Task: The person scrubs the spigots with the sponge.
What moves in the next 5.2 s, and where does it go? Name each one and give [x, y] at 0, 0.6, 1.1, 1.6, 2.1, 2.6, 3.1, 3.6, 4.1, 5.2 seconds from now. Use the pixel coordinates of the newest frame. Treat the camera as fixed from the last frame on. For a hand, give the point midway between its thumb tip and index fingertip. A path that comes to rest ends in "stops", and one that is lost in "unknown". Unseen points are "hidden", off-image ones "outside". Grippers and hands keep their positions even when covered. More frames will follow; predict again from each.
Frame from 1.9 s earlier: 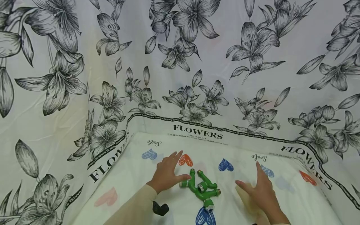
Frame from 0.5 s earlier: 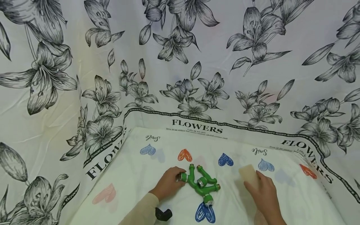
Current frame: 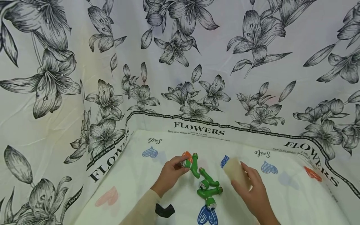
beige sponge: [236, 173] [209, 178] [219, 171] [215, 176] [210, 181] [219, 172] [222, 172] [209, 182] [211, 179] [210, 183]
green plastic spigot: [193, 165] [202, 163] [204, 171] [202, 168] [202, 164] [204, 173] [207, 174] [202, 164] stops
left hand: [186, 164] [195, 164] [199, 169] [197, 168] [195, 165] [198, 171] [200, 172] [195, 166] [196, 168] [196, 169]
right hand: [233, 171] [204, 178] [217, 170] [210, 177] [204, 181] [215, 173] [217, 173] [204, 182] [206, 179] [204, 182]

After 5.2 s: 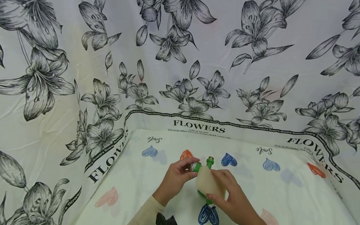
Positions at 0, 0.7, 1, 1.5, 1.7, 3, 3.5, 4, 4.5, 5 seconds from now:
beige sponge: [210, 182] [221, 172] [216, 176] [228, 167] [224, 169] [217, 178] [226, 170] [220, 174] [218, 179] [216, 176]
green plastic spigot: [202, 166] [202, 167] [200, 172] [206, 175] [206, 175] [201, 171] [207, 178] [204, 176] [203, 172] [202, 172]
left hand: [195, 168] [192, 168] [196, 171] [197, 176] [197, 175] [196, 172] [198, 177] [198, 175] stops
right hand: [203, 182] [218, 173] [211, 176] [224, 167] [221, 169] [211, 177] [221, 169] [216, 173] [214, 177] [211, 175]

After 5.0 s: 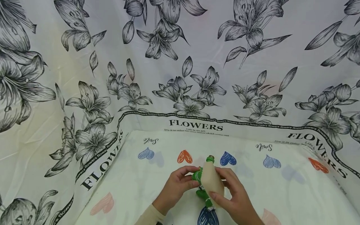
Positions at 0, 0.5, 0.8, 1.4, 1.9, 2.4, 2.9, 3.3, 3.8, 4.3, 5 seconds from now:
beige sponge: [212, 180] [214, 171] [218, 166] [205, 175] [206, 173] [218, 166] [214, 169] [202, 178] [206, 178] [214, 177] [202, 181]
green plastic spigot: [199, 175] [201, 176] [202, 172] [198, 160] [199, 161] [200, 169] [199, 168] [195, 160] [194, 162] [201, 169] [194, 160]
left hand: [196, 177] [198, 178] [198, 178] [196, 174] [197, 175] [198, 179] [198, 177] [192, 170] [193, 169] [198, 175] [191, 169]
right hand: [207, 179] [209, 170] [213, 165] [200, 173] [202, 172] [213, 164] [209, 167] [197, 177] [200, 176] [208, 170] [197, 181]

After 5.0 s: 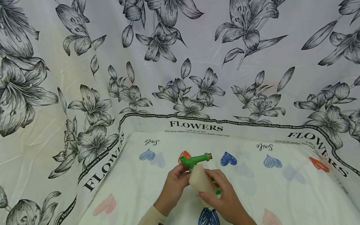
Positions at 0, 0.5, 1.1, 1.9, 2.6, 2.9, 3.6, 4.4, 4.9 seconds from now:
beige sponge: [202, 181] [201, 182] [210, 177] [201, 182] [207, 175] [206, 177] [200, 181] [205, 180] [200, 182]
green plastic spigot: [194, 161] [193, 163] [199, 169] [193, 162] [193, 169] [191, 169] [189, 162] [193, 164] [190, 165]
right hand: [197, 181] [196, 181] [204, 170] [196, 179] [202, 172] [200, 173] [195, 179] [199, 175] [195, 180]

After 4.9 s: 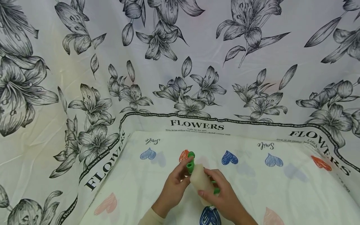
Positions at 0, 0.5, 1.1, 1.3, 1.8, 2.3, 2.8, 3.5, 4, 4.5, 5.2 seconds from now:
beige sponge: [201, 181] [207, 177] [210, 171] [210, 172] [203, 177] [208, 173] [206, 177] [206, 177] [204, 179] [205, 178] [243, 172]
green plastic spigot: [191, 164] [188, 170] [189, 171] [190, 171] [185, 168] [187, 171] [186, 170] [186, 170] [185, 169] [166, 159] [135, 161]
left hand: [189, 167] [191, 170] [190, 171] [190, 171] [188, 169] [189, 172] [189, 170] [188, 170] [187, 170] [164, 154] [131, 161]
right hand: [196, 179] [202, 174] [206, 169] [204, 170] [198, 176] [204, 172] [201, 174] [201, 174] [200, 175] [201, 176] [240, 170]

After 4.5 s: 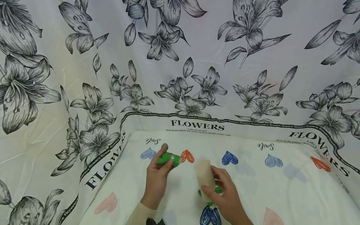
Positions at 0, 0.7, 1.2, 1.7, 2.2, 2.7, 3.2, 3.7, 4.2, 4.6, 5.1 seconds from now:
beige sponge: [205, 178] [243, 172] [246, 173] [249, 175] [249, 178] [245, 178] [241, 178] [222, 178] [215, 181] [223, 176] [211, 184]
green plastic spigot: [167, 158] [136, 160] [137, 162] stops
green plastic spigot: hidden [209, 179] [209, 179] [209, 179] [209, 179] [209, 179] [204, 172] [203, 167] [204, 173] [207, 178] [201, 172]
left hand: [165, 153] [131, 161] [134, 165] [168, 155] [196, 163] [204, 179] [199, 172] [196, 165] [201, 170] [202, 172] [197, 167]
right hand: [201, 176] [240, 170] [244, 170] [247, 172] [247, 175] [243, 175] [238, 176] [218, 175] [210, 178] [218, 173] [206, 181]

